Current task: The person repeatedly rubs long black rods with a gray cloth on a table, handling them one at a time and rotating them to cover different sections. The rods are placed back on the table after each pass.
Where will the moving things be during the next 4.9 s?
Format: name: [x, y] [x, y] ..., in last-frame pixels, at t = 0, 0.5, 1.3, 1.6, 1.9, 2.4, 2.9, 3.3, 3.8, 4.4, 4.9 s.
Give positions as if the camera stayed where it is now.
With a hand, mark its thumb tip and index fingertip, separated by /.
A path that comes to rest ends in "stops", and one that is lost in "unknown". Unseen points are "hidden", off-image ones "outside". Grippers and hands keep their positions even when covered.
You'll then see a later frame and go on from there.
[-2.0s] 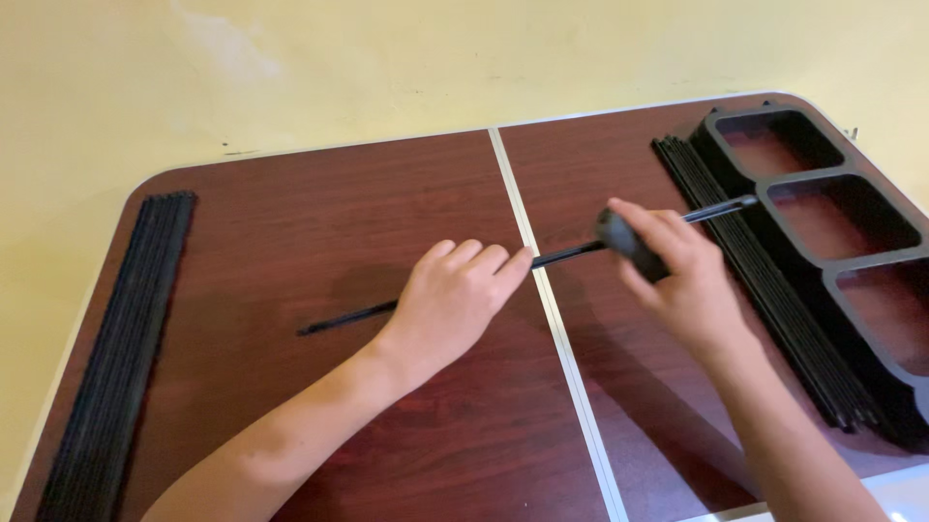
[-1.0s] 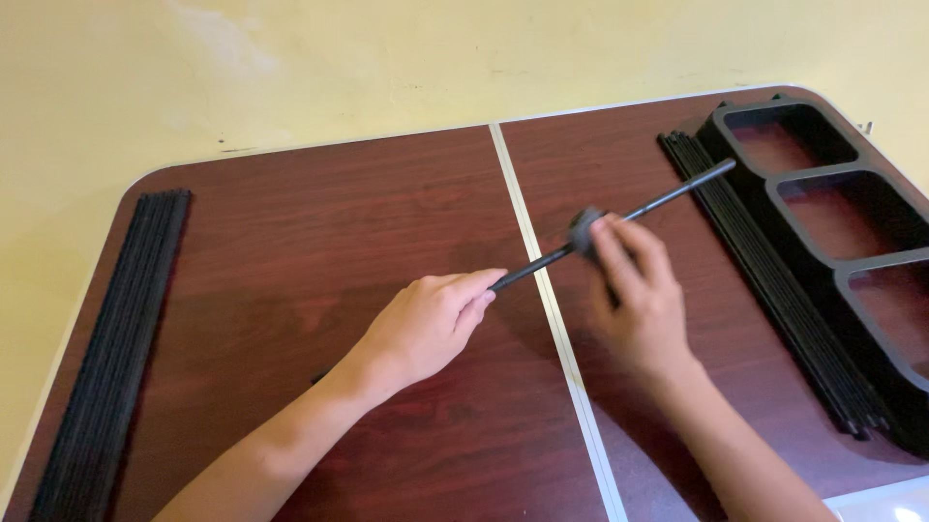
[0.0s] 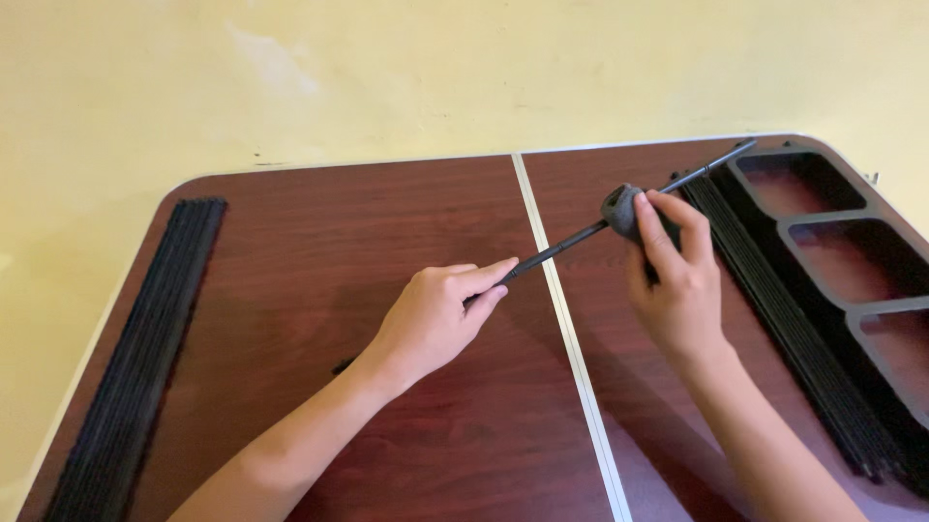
long black rod: [546, 255] [528, 234] [518, 239] [512, 250] [517, 252] [508, 271] [519, 270] [546, 272] [539, 288] stops
rolled gray cloth: [633, 220] [608, 197] [531, 242] [577, 204] [567, 228] [596, 228] [596, 237] [576, 261] [579, 275] [572, 287] [572, 282]
left hand: [504, 289]/[519, 258] [488, 271]/[502, 241] [474, 295]/[475, 311] [470, 305]/[483, 309] [471, 307]/[477, 316] [473, 312]/[487, 277] [488, 303]/[505, 269] [519, 298]/[536, 270] [522, 298]/[545, 278] [518, 304]/[547, 286] [520, 310]/[544, 287]
right hand: [636, 245]/[637, 198] [608, 220]/[609, 173] [552, 262]/[530, 230] [572, 230]/[564, 196] [581, 245]/[565, 211] [599, 258]/[595, 213] [596, 267]/[600, 221] [584, 289]/[579, 244] [583, 296]/[584, 257] [579, 304]/[578, 269] [576, 300]/[575, 267]

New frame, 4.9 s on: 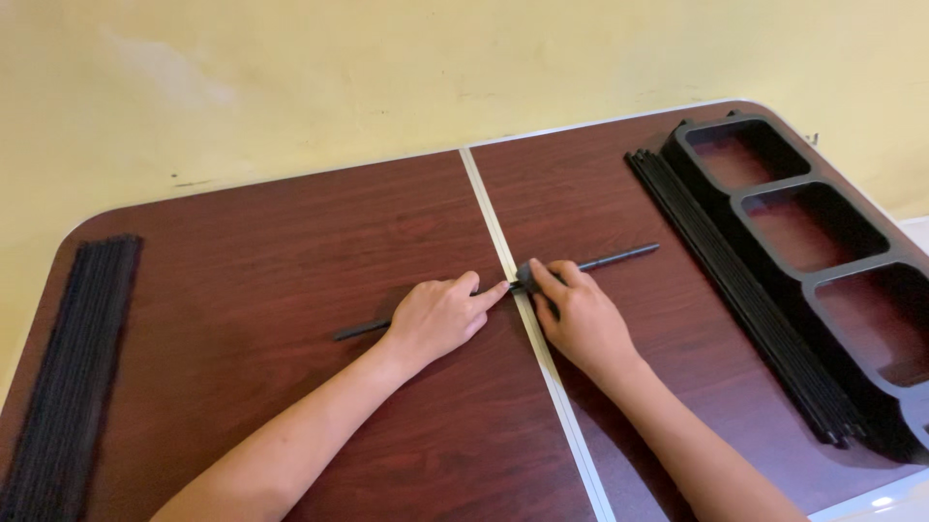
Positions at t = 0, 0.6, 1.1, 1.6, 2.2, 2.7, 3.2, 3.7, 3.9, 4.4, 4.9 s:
long black rod: [499, 290] [501, 288] [504, 283] [502, 283] [501, 284] [501, 284] [534, 257] [572, 241] [581, 233] [536, 226] [508, 234]
rolled gray cloth: [534, 278] [542, 275] [579, 257] [597, 250] [595, 248] [525, 276] [545, 261] [583, 246] [571, 254] [518, 260] [493, 259]
left hand: [484, 313]/[506, 286] [483, 311]/[505, 285] [481, 308]/[508, 285] [481, 309]/[510, 285] [482, 312]/[505, 280] [482, 298]/[485, 285] [496, 288]/[495, 271] [505, 291]/[505, 285] [507, 289]/[510, 278] [477, 286]/[476, 269] [447, 295]/[454, 269]
right hand: [541, 296]/[536, 261] [547, 291]/[544, 256] [580, 275]/[577, 240] [598, 268]/[597, 233] [600, 265]/[598, 231] [537, 297]/[529, 261] [552, 289]/[540, 251] [588, 266]/[581, 237] [589, 270]/[572, 244] [538, 286]/[518, 249] [510, 281]/[488, 242]

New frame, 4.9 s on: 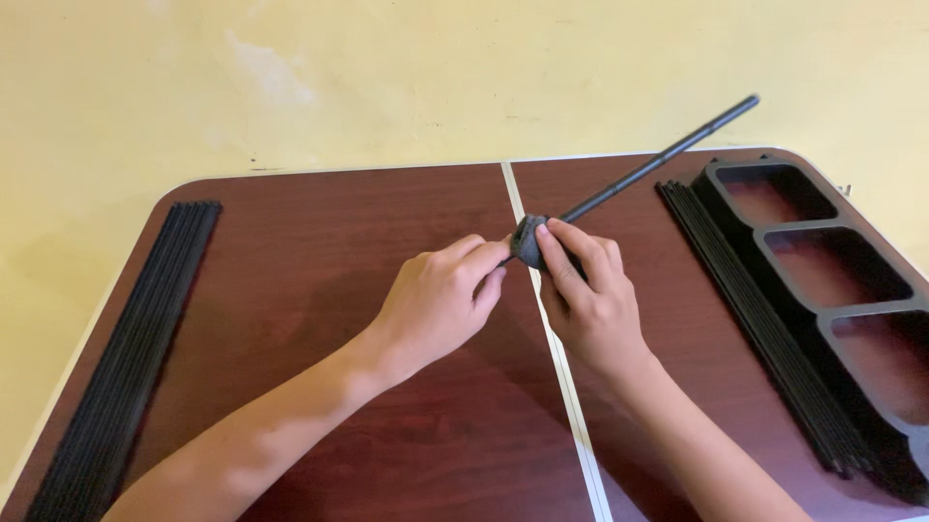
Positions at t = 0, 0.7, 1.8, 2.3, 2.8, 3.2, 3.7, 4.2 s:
long black rod: [559, 225] [562, 255] [588, 260] [591, 260] [593, 263] [574, 256] [514, 213] [510, 212]
rolled gray cloth: [541, 246] [557, 262] [595, 266] [614, 255] [621, 257] [572, 263] [530, 221] [521, 223]
left hand: [499, 271]/[509, 250] [516, 296]/[534, 262] [531, 307]/[549, 276] [531, 305]/[549, 279] [532, 305]/[557, 277] [524, 288]/[541, 264] [467, 255]/[481, 232] [462, 248]/[475, 231]
right hand: [553, 270]/[541, 230] [560, 283]/[556, 244] [589, 290]/[595, 252] [611, 272]/[616, 235] [620, 278]/[625, 237] [579, 293]/[574, 248] [537, 250]/[533, 200] [525, 253]/[520, 206]

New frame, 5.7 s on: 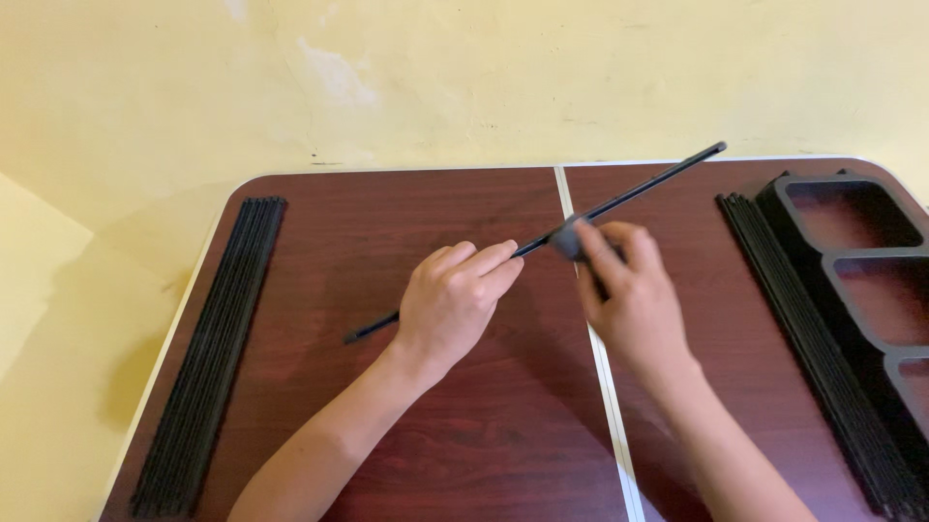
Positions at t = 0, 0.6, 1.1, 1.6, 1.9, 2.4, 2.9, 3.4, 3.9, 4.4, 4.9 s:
long black rod: [536, 242] [537, 252] [540, 253] [595, 241] [614, 235] [599, 231] [606, 226] [611, 226] [613, 226] [611, 226] [598, 232]
rolled gray cloth: [581, 245] [586, 246] [621, 229] [603, 248] [646, 237] [598, 238] [625, 224] [633, 222] [644, 216] [638, 217] [648, 211]
left hand: [501, 273]/[514, 260] [509, 278]/[518, 269] [508, 278]/[518, 271] [529, 281]/[520, 266] [517, 284]/[528, 261] [515, 280]/[531, 255] [515, 288]/[539, 255] [520, 286]/[544, 255] [524, 287]/[551, 257] [525, 287]/[549, 258] [524, 280]/[521, 267]
right hand: [582, 267]/[579, 223] [590, 271]/[587, 228] [620, 243]/[625, 203] [596, 261]/[596, 214] [638, 240]/[642, 193] [590, 254]/[591, 216] [622, 233]/[631, 195] [629, 230]/[635, 191] [640, 226]/[653, 185] [634, 226]/[649, 190] [647, 218]/[654, 176]

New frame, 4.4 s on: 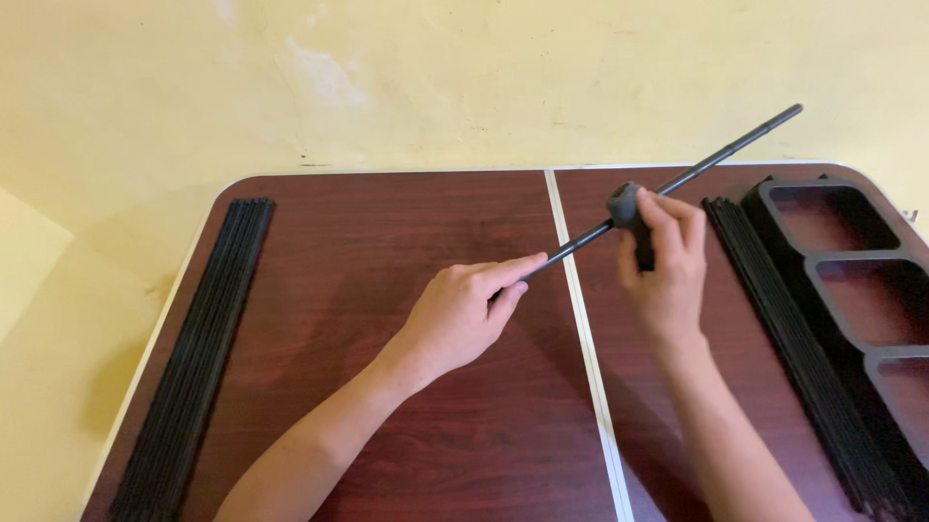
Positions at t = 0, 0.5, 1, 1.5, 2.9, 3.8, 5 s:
long black rod: [608, 225] [595, 231] [598, 232] [608, 235] [666, 173] [634, 223] [630, 216]
rolled gray cloth: [633, 218] [643, 211] [562, 254] [553, 262] [627, 219] [590, 246] [620, 225]
left hand: [523, 285]/[547, 256] [522, 278]/[519, 265] [518, 267]/[503, 275] [525, 272]/[509, 268] [529, 288]/[539, 294] [524, 284]/[531, 260] [527, 274]/[528, 252]
right hand: [629, 226]/[644, 191] [641, 219]/[649, 177] [564, 273]/[561, 231] [553, 281]/[548, 241] [620, 233]/[625, 199] [584, 264]/[584, 218] [614, 241]/[618, 197]

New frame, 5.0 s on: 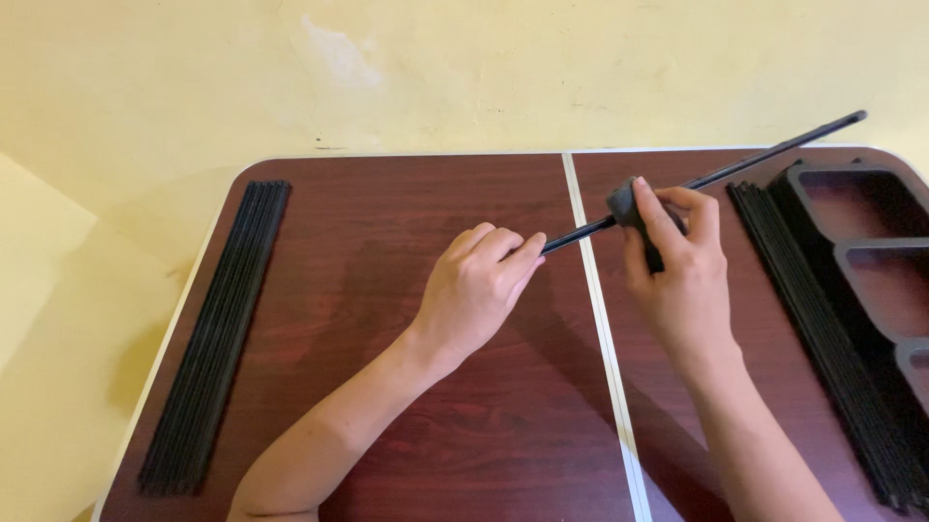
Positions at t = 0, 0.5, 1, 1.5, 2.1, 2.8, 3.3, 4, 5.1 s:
long black rod: [650, 204] [666, 198] [657, 182] [680, 176] [686, 187] [675, 182] [668, 193] [625, 160] [601, 138]
rolled gray cloth: [639, 215] [637, 220] [646, 214] [658, 212] [617, 223] [601, 241] [596, 243] [566, 213] [566, 207]
left hand: [541, 264]/[543, 241] [539, 259]/[540, 237] [538, 256]/[539, 234] [540, 254]/[541, 233] [535, 263]/[540, 246] [540, 287]/[525, 294] [543, 288]/[525, 283] [517, 254]/[499, 251] [512, 266]/[504, 297]
right hand: [632, 231]/[638, 185] [634, 236]/[637, 187] [645, 232]/[644, 193] [656, 221]/[659, 180] [612, 234]/[621, 185] [604, 261]/[603, 216] [593, 265]/[596, 213] [564, 237]/[560, 178] [577, 223]/[564, 186]

